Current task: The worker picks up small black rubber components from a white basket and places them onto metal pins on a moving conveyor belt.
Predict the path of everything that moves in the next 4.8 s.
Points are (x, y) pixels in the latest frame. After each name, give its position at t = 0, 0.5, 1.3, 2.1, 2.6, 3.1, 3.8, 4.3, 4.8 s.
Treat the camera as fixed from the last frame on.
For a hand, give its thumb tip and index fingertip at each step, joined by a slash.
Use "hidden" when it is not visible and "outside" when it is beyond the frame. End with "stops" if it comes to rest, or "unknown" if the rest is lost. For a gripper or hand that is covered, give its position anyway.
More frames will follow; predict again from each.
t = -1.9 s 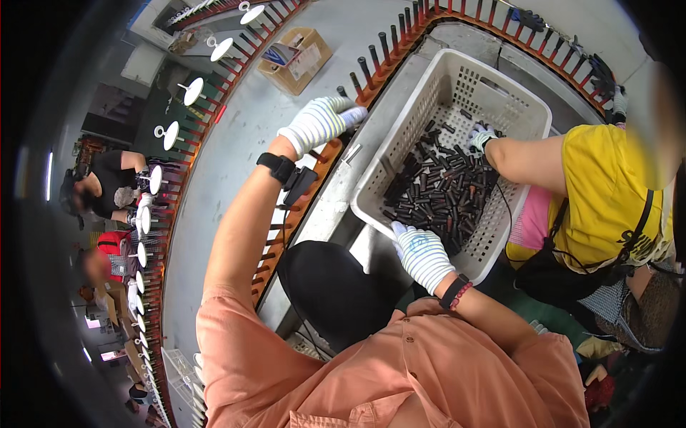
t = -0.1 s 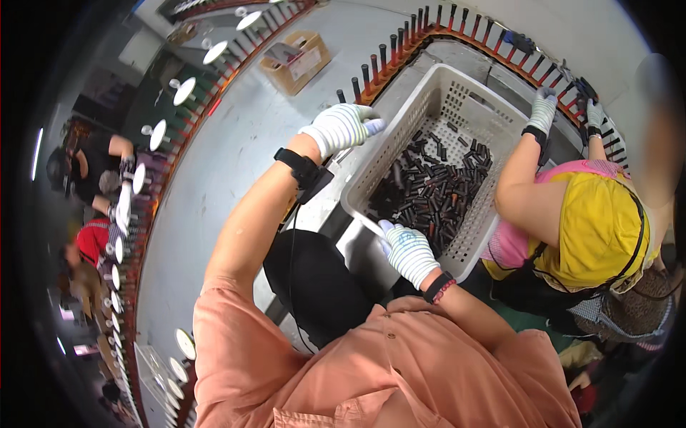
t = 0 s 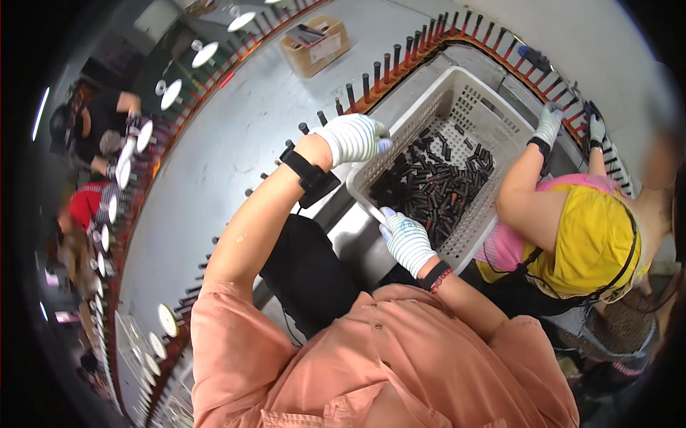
left hand: (389, 146)/(384, 139) (332, 218)/(326, 216) (340, 246)/(330, 242) (349, 242)/(340, 238) (349, 246)/(340, 243) (344, 247)/(335, 244) (354, 236)/(345, 233) (353, 239)/(344, 235) (345, 237)/(337, 234)
right hand: (382, 227)/(386, 212) (384, 118)/(383, 99) (392, 71)/(392, 66) (426, 118)/(436, 124) (375, 84)/(373, 74) (401, 72)/(400, 60) (424, 128)/(421, 136) (396, 75)/(397, 63) (411, 64)/(411, 64)

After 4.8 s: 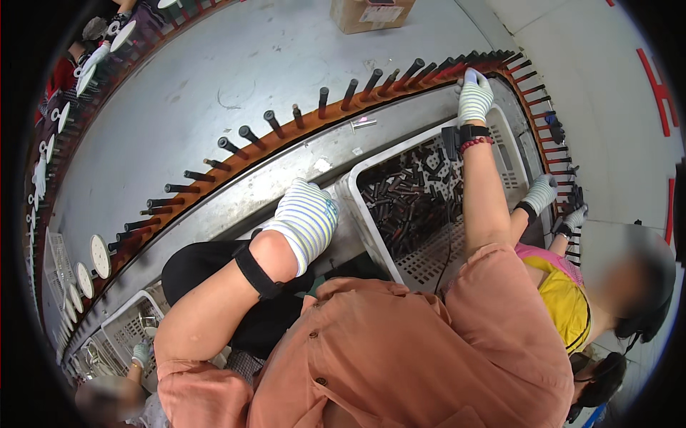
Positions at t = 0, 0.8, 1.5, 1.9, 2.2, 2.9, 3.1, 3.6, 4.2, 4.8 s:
left hand: (329, 223)/(320, 216) (342, 228)/(332, 220) (331, 227)/(321, 218) (322, 229)/(313, 221) (326, 227)/(317, 218) (336, 224)/(326, 217) (336, 225)/(327, 217) (322, 228)/(312, 220) (327, 225)/(317, 217) (338, 220)/(328, 213)
right hand: (468, 70)/(466, 68) (482, 124)/(479, 124) (435, 63)/(440, 50) (475, 74)/(474, 72) (464, 65)/(469, 57) (489, 132)/(482, 134) (481, 108)/(481, 104) (432, 53)/(431, 45) (453, 57)/(458, 47) (476, 132)/(480, 144)

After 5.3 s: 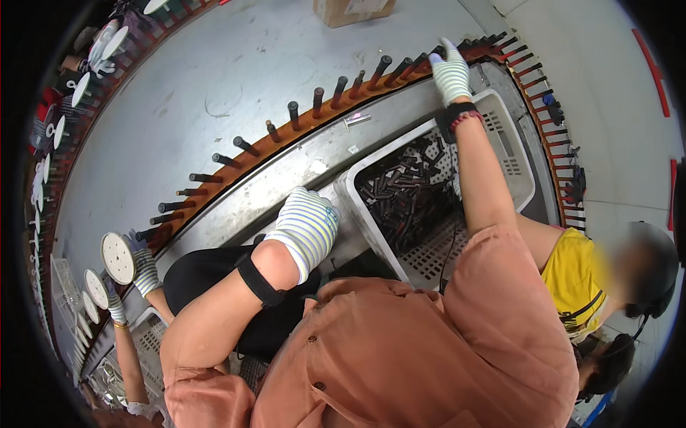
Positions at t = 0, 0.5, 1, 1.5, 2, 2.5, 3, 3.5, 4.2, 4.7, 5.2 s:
left hand: (331, 229)/(320, 223) (331, 227)/(323, 219) (339, 219)/(331, 216) (347, 223)/(340, 217) (343, 233)/(336, 226) (334, 233)/(329, 228) (334, 260)/(336, 252) (327, 253)/(327, 251) (343, 247)/(334, 243) (324, 249)/(318, 245) (330, 268)/(331, 262)
right hand: (435, 52)/(442, 38) (432, 28)/(431, 24) (448, 45)/(451, 38) (480, 136)/(472, 141) (449, 63)/(455, 51) (459, 41)/(453, 39) (440, 53)/(444, 42) (462, 77)/(456, 72) (451, 73)/(455, 61) (466, 59)/(461, 56) (453, 54)/(454, 47)

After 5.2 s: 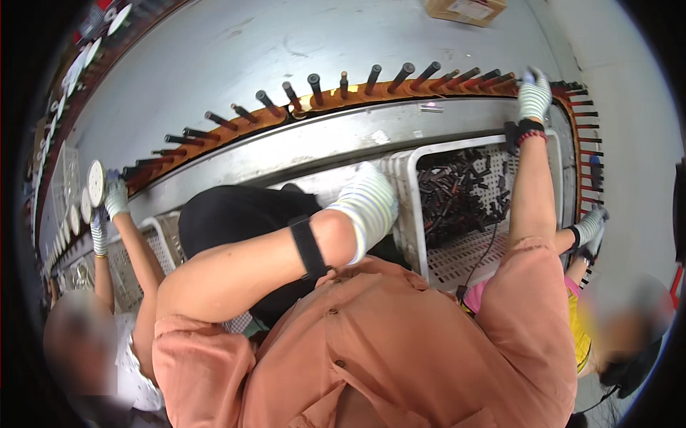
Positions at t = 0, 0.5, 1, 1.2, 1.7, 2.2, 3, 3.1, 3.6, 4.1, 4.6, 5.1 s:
left hand: (372, 217)/(372, 212) (423, 241)/(428, 226) (427, 196)/(422, 186) (425, 188)/(419, 177) (451, 146)/(447, 134) (451, 47)/(441, 37) (514, 79)/(506, 67) (514, 102)/(508, 89) (498, 48)/(494, 37) (519, 76)/(513, 66) (498, 45)/(493, 33) (509, 121)/(503, 110)
right hand: (527, 71)/(529, 66) (527, 161)/(515, 160) (414, 202)/(418, 190) (411, 196)/(417, 187) (408, 195)/(419, 174) (412, 182)/(420, 168) (419, 182)/(430, 168) (418, 179)/(428, 166) (416, 176)/(425, 163) (418, 179)/(428, 166) (415, 177)/(427, 162) (421, 175)/(430, 165)

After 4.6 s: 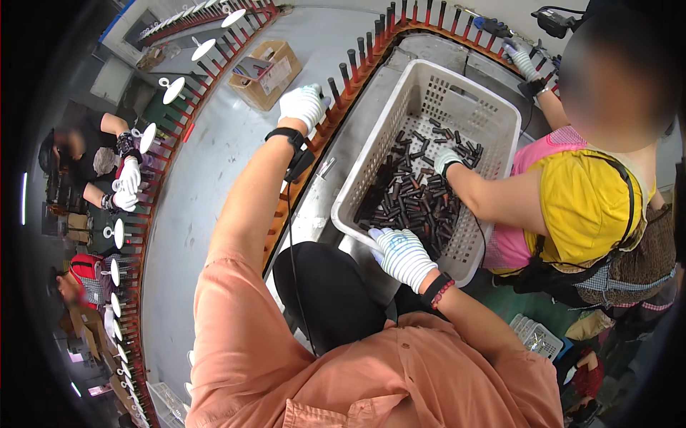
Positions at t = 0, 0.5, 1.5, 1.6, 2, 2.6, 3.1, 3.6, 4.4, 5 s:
left hand: (328, 98)/(318, 92) (379, 150)/(375, 141) (331, 93)/(330, 92) (321, 88)/(319, 86) (343, 92)/(331, 88) (348, 92)/(345, 85) (335, 91)/(325, 89) (356, 172)/(353, 163) (258, 318)/(268, 307) (304, 297)/(301, 295)
right hand: (374, 251)/(374, 232) (377, 246)/(378, 231) (378, 246)/(378, 231) (377, 248)/(377, 232) (375, 249)/(376, 234) (377, 251)/(378, 234) (377, 248)/(377, 236) (376, 252)/(377, 238) (340, 145)/(340, 121) (340, 149)/(340, 142)

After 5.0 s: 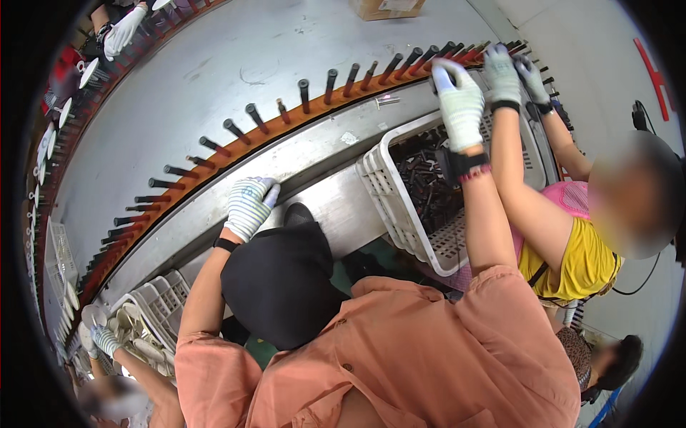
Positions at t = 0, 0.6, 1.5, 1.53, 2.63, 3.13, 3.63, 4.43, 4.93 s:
small black rubber sleeve: (434, 82) (422, 54) hidden hidden hidden hidden hidden hidden hidden
small black rubber sleeve: hidden hidden hidden hidden hidden (426, 119) (355, 91) (214, 130) hidden
left hand: (278, 188)/(275, 185) (289, 184)/(302, 161) (291, 180)/(304, 159) (290, 180)/(304, 159) (289, 182)/(303, 159) (290, 184)/(302, 162) (291, 189)/(296, 165) (287, 200)/(281, 172) (284, 185)/(282, 162)
right hand: (434, 73)/(434, 69) (408, 56)/(414, 42) (382, 49)/(383, 41) (376, 53)/(376, 44) (304, 92)/(302, 86) (432, 111)/(425, 116) (351, 76)/(348, 70) (218, 140)/(215, 130) (301, 87)/(299, 80)

